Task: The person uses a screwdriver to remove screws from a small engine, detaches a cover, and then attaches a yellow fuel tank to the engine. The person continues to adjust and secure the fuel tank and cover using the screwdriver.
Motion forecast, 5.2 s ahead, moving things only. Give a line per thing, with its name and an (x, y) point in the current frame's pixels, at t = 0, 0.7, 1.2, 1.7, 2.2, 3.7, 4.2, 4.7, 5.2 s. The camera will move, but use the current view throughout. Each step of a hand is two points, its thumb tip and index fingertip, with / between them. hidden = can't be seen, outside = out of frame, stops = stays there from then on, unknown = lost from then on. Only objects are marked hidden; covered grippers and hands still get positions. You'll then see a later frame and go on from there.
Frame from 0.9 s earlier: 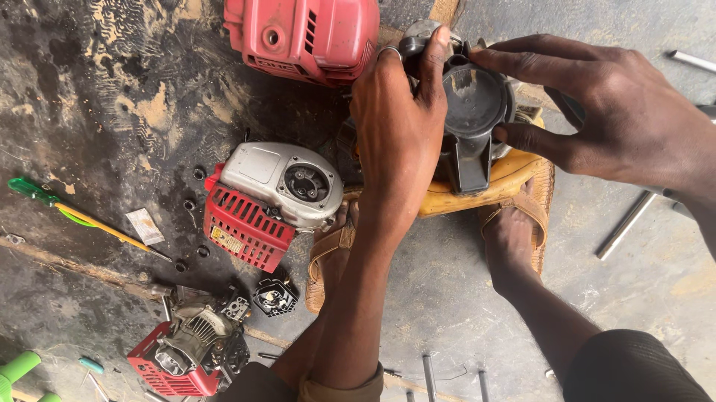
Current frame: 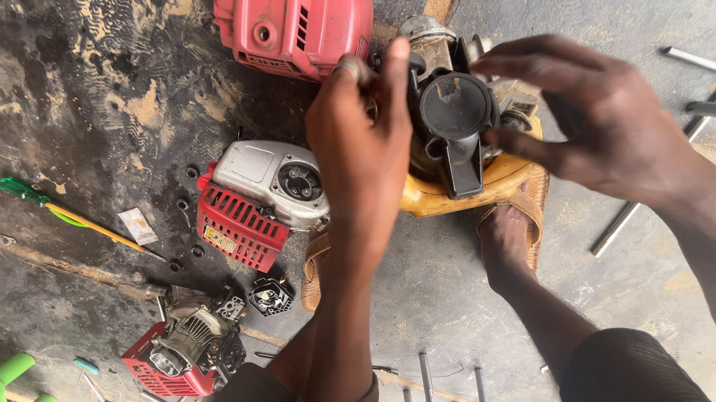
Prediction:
teal-handled screwdriver: (564, 114) (564, 114) (598, 177) (619, 217) (627, 226) (671, 75) (715, 92) (715, 127) (602, 134)
left hand: (400, 59)/(386, 108) (375, 151)/(379, 131) (405, 159)/(425, 128) (445, 197)/(474, 214) (456, 231)/(470, 223) (506, 147)/(501, 130) (488, 165)/(509, 135) (454, 172)/(484, 149) (475, 161)/(471, 157)
right hand: (494, 145)/(484, 75) (555, 144)/(555, 114) (611, 133)/(584, 110) (479, 215)/(486, 185) (480, 223)/(485, 185) (685, 45)/(690, 48) (700, 87)/outside (616, 112)/(659, 75) (565, 153)/(553, 107)

